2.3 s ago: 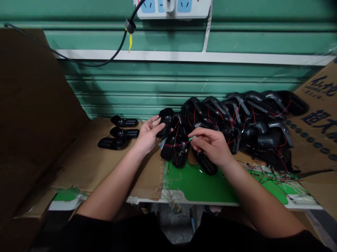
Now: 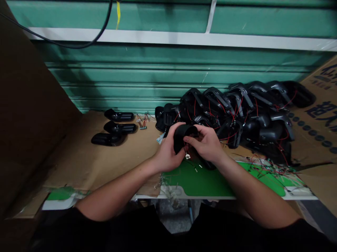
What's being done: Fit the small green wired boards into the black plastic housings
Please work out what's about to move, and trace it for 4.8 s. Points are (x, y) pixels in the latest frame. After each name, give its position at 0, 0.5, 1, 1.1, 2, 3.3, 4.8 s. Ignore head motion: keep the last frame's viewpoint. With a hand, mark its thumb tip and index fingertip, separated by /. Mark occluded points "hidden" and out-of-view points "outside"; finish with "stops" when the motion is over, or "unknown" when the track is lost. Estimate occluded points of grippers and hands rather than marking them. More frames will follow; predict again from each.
small green wired board: (186, 141) (182, 141) (184, 135) (183, 134) (184, 135) (182, 139) hidden
left hand: (189, 147)/(184, 124) (183, 138)/(176, 123) (194, 143)/(179, 132) (194, 145)/(180, 132) (189, 139)/(183, 132) (185, 150)/(179, 133) (183, 151)/(182, 129)
right hand: (182, 140)/(187, 138) (182, 148)/(185, 150) (185, 138)/(184, 140) (184, 140)/(182, 141) (188, 137)/(183, 137) (186, 142)/(181, 141) (179, 141)/(182, 133)

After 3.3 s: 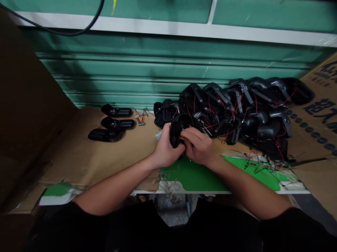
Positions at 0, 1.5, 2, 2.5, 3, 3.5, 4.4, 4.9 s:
black plastic housing: (178, 130) (181, 132) (174, 126) (238, 77) (225, 86) stops
small green wired board: (181, 134) hidden (181, 124) hidden hidden hidden hidden hidden
strip of green wired boards: (141, 124) (141, 124) (141, 124) (141, 121) (141, 118) (142, 115) (140, 103) (179, 126)
left hand: (183, 146)/(178, 129) (182, 147)/(181, 125) (176, 136)/(170, 118) (155, 118)/(151, 110) (143, 115)/(141, 112) (144, 119)/(136, 121) (139, 101)/(138, 103) (181, 128)/(173, 120)
right hand: (185, 138)/(180, 137) (178, 136)/(181, 129) (182, 131)/(184, 131) (239, 90)/(242, 88) (227, 95)/(226, 91) (226, 104)/(233, 95) (188, 129)/(187, 126) (177, 133)/(178, 132)

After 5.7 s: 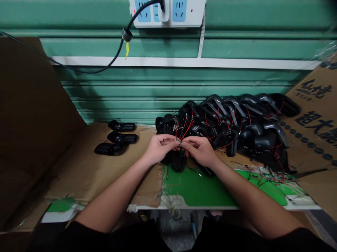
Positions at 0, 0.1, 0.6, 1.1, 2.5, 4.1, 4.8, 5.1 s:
black plastic housing: (123, 138) (123, 138) (123, 138) (123, 138) (123, 138) (123, 138) (115, 138) (111, 141)
strip of green wired boards: (180, 143) (180, 142) (179, 143) (178, 144) (183, 139) (148, 127) (155, 139) (155, 139)
left hand: (182, 143)/(179, 141) (179, 140)/(178, 140) (181, 147)/(178, 146) (182, 151)/(176, 149) (185, 178)/(178, 174) (154, 131)/(146, 126) (136, 145)/(139, 136) (134, 143)/(134, 136)
right hand: (181, 146)/(181, 147) (182, 144)/(182, 146) (181, 147)/(180, 146) (181, 148)/(179, 152) (184, 142)/(187, 143) (186, 150)/(186, 146) (185, 147)/(183, 144) (186, 144)/(184, 141)

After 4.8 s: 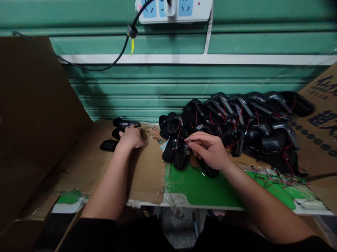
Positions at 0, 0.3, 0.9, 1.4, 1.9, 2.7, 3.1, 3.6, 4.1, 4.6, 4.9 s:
black plastic housing: (119, 134) (116, 137) (151, 115) (180, 140) (180, 134) (182, 137) (183, 139) (187, 142) (183, 136) stops
small green wired board: (186, 142) (188, 142) (182, 154) (190, 139) (189, 140) (189, 138) (189, 138) (192, 145) (186, 149) (187, 150) (188, 145)
left hand: (139, 143)/(142, 133) (138, 140)/(138, 133) (142, 109)/(139, 113) (186, 151)/(181, 140) (186, 139)/(179, 133) (192, 150)/(185, 136) (191, 150)/(186, 135) (193, 157)/(189, 133) (185, 145)/(181, 131) (185, 145)/(179, 130) (187, 144)/(181, 135)
right hand: (189, 145)/(186, 142) (190, 142)/(188, 139) (184, 156)/(180, 155) (192, 142)/(189, 139) (191, 143)/(189, 139) (190, 140)/(190, 137) (189, 141)/(189, 140) (189, 144)/(194, 141) (185, 153)/(188, 153) (187, 152)/(190, 154) (189, 144)/(189, 147)

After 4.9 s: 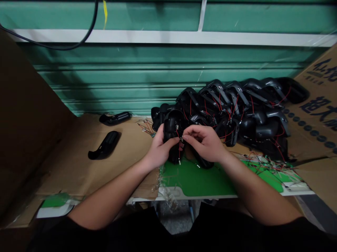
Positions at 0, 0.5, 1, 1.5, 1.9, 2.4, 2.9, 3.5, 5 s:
small green wired board: (182, 139) (179, 133) (179, 131) (179, 133) (180, 133) (181, 133) (178, 135) hidden hidden
left hand: (181, 137)/(175, 128) (189, 142)/(179, 133) (188, 140)/(180, 134) (181, 138)/(176, 133) (179, 137)/(177, 132) (178, 139)/(175, 131) (180, 146)/(175, 132) (181, 148)/(174, 137) (181, 149)/(177, 132)
right hand: (183, 137)/(183, 140) (182, 136)/(181, 137) (184, 137)/(180, 137) (183, 138)/(180, 136) (178, 138)/(182, 131) (181, 139)/(185, 131) (182, 142)/(177, 138) (182, 144)/(178, 142) (178, 137)/(182, 135)

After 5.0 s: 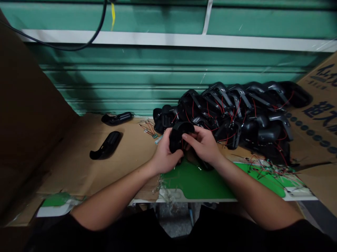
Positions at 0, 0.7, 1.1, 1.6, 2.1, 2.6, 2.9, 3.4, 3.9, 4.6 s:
black plastic housing: (180, 136) (175, 130) (212, 85) (203, 97) (199, 95) stops
black plastic housing: (117, 119) (117, 119) (117, 119) (110, 120) (122, 117) (119, 111) (120, 109) (108, 108) (157, 124) (166, 133)
strip of green wired boards: (154, 135) (154, 135) (154, 135) (154, 135) (154, 135) (154, 135) (146, 129) (153, 129) (174, 129) (178, 132)
left hand: (183, 150)/(179, 133) (179, 132)/(177, 126) (164, 124)/(163, 124) (130, 120)/(123, 112) (128, 122)/(116, 120) (123, 116)/(120, 115) (129, 112)/(126, 113) (121, 104)/(119, 105) (174, 131)/(169, 132) (173, 138)/(168, 139)
right hand: (181, 138)/(184, 136) (178, 141)/(178, 138) (213, 106)/(218, 104) (204, 103)/(207, 98) (201, 118)/(205, 106) (151, 136)/(153, 135) (150, 138)/(151, 133) (157, 132)/(154, 128) (174, 130)/(179, 128) (173, 133)/(176, 136)

